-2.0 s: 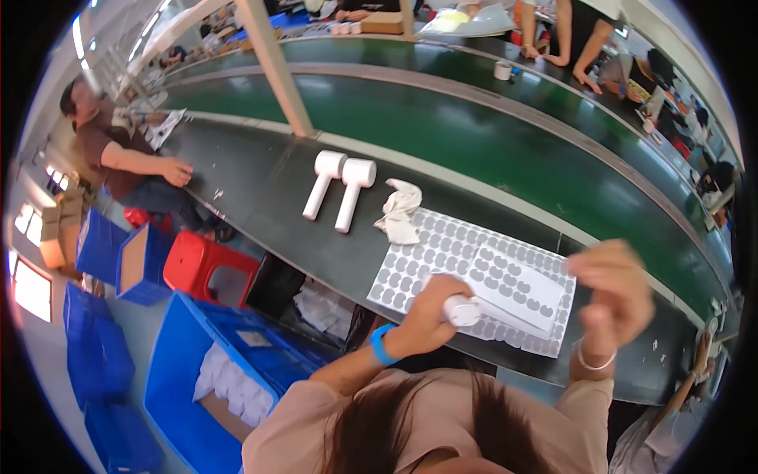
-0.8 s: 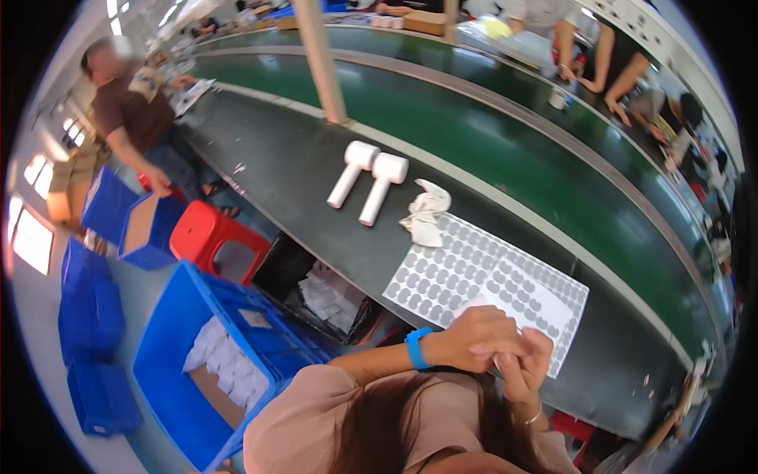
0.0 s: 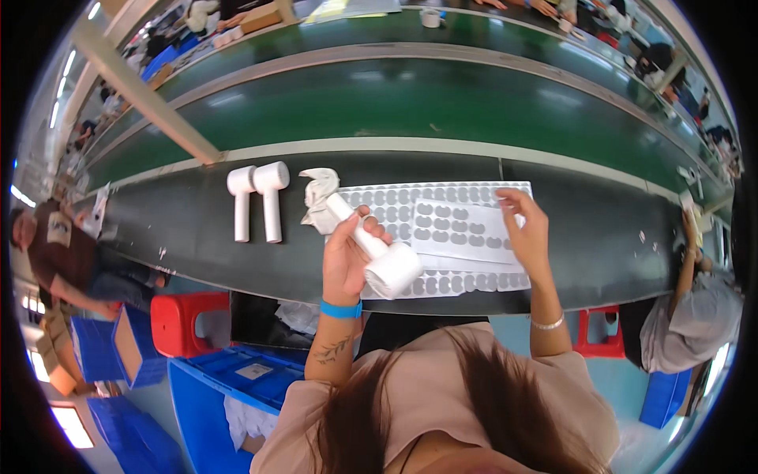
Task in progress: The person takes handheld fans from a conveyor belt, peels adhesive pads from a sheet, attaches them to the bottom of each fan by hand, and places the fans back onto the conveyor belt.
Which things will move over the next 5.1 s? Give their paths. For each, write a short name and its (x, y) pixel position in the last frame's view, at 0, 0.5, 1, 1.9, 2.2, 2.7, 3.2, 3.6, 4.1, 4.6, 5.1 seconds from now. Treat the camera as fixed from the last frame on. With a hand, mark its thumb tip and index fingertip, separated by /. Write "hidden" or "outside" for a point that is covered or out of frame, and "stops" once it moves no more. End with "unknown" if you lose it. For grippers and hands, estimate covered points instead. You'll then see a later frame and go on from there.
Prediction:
white handheld fan: (377, 250) (423, 246) (430, 245) (431, 246) (432, 246) (433, 243) (431, 241) (430, 253) (472, 264) (449, 245) (413, 228)
gray oval adhesive pad: hidden hidden hidden hidden hidden hidden hidden (515, 185) (461, 175) (454, 159) (445, 210)
left hand: (353, 214)/(364, 211) (419, 209)/(432, 213) (426, 209)/(445, 209) (427, 214)/(445, 209) (428, 215)/(445, 209) (426, 212)/(445, 208) (423, 210)/(442, 206) (435, 228)/(440, 224) (478, 265)/(496, 238) (455, 259)/(447, 230) (430, 233)/(415, 212)
right hand: (507, 209)/(501, 193) (525, 219)/(526, 212) (465, 221)/(467, 211) (470, 220)/(473, 211) (470, 218)/(473, 209) (471, 215)/(473, 209) (502, 211)/(513, 197) (505, 204)/(508, 195) (473, 249)/(480, 176) (459, 204)/(469, 163) (456, 219)/(463, 206)

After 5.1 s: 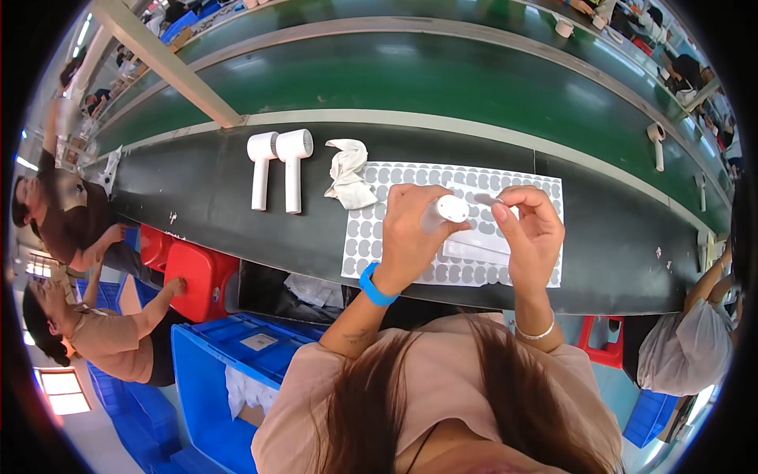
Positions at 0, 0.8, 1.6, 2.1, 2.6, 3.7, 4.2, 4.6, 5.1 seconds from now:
white handheld fan: (445, 213) (432, 213) (436, 226) (434, 215) (497, 254) (428, 214) (431, 218) stops
gray oval adhesive pad: (484, 199) (478, 219) (464, 236) (470, 222) (482, 178) (471, 222) (455, 235) (450, 243) (449, 245)
left hand: (461, 220)/(450, 197) (431, 221)/(440, 199) (447, 254)/(451, 215) (442, 248)/(446, 211) (494, 294)/(515, 260) (436, 243)/(439, 208) (441, 250)/(444, 210) (438, 258)/(448, 221) (437, 254)/(449, 222)
right hand: (495, 210)/(503, 198) (489, 225)/(493, 212) (479, 238)/(484, 228) (485, 225)/(497, 205) (520, 230)/(525, 185) (485, 232)/(493, 226) (473, 235)/(482, 212) (463, 246)/(483, 209) (462, 247)/(488, 214)

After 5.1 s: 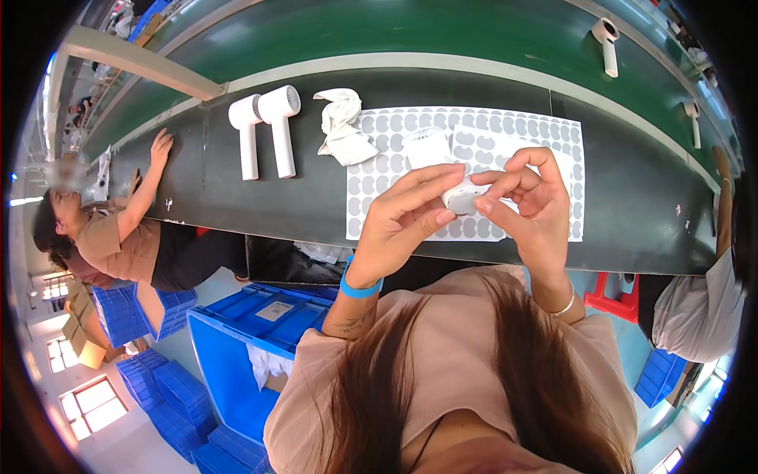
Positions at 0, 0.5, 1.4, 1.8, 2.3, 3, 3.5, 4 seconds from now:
white handheld fan: (444, 177) (443, 176) (444, 176) (442, 177) (441, 173) (412, 156) (322, 188) (266, 168)
gray oval adhesive pad: (463, 203) (462, 203) (462, 205) (460, 206) (464, 205) (429, 217) hidden hidden
left hand: (450, 213)/(461, 175) (450, 214)/(461, 175) (450, 215)/(463, 179) (450, 215)/(463, 180) (453, 215)/(466, 180) (448, 226)/(443, 213) (316, 284)/(313, 254) (242, 230)/(224, 217)
right hand: (479, 204)/(507, 165) (478, 204)/(510, 167) (478, 201)/(514, 169) (473, 203)/(511, 171) (482, 200)/(513, 172) (422, 200)/(411, 148) (346, 215)/(303, 187) (296, 217)/(243, 179)

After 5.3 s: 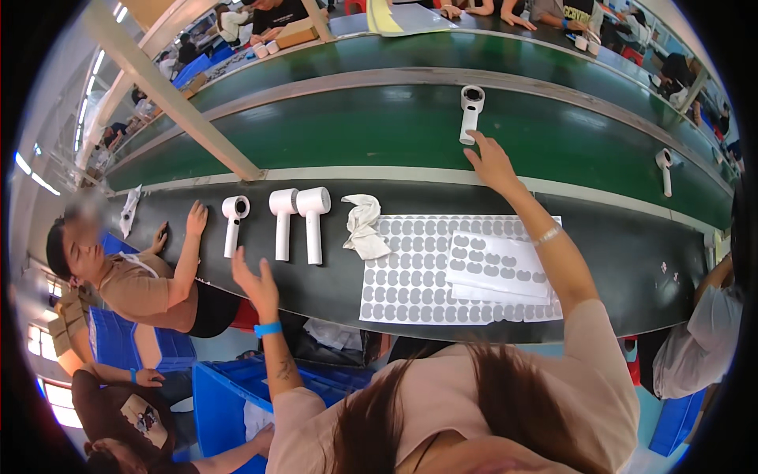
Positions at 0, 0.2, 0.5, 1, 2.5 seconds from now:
white handheld fan: (470, 114) (463, 107) (463, 111) (389, 292) (414, 305)
left hand: (261, 262)/(240, 249) (291, 272)/(275, 254) (310, 278)/(301, 263) (446, 278)/(447, 252) (465, 298)/(460, 289)
right hand: (467, 153)/(468, 133) (447, 138)/(453, 125) (472, 117)/(469, 115) (489, 248)/(475, 254) (455, 308)/(445, 288)

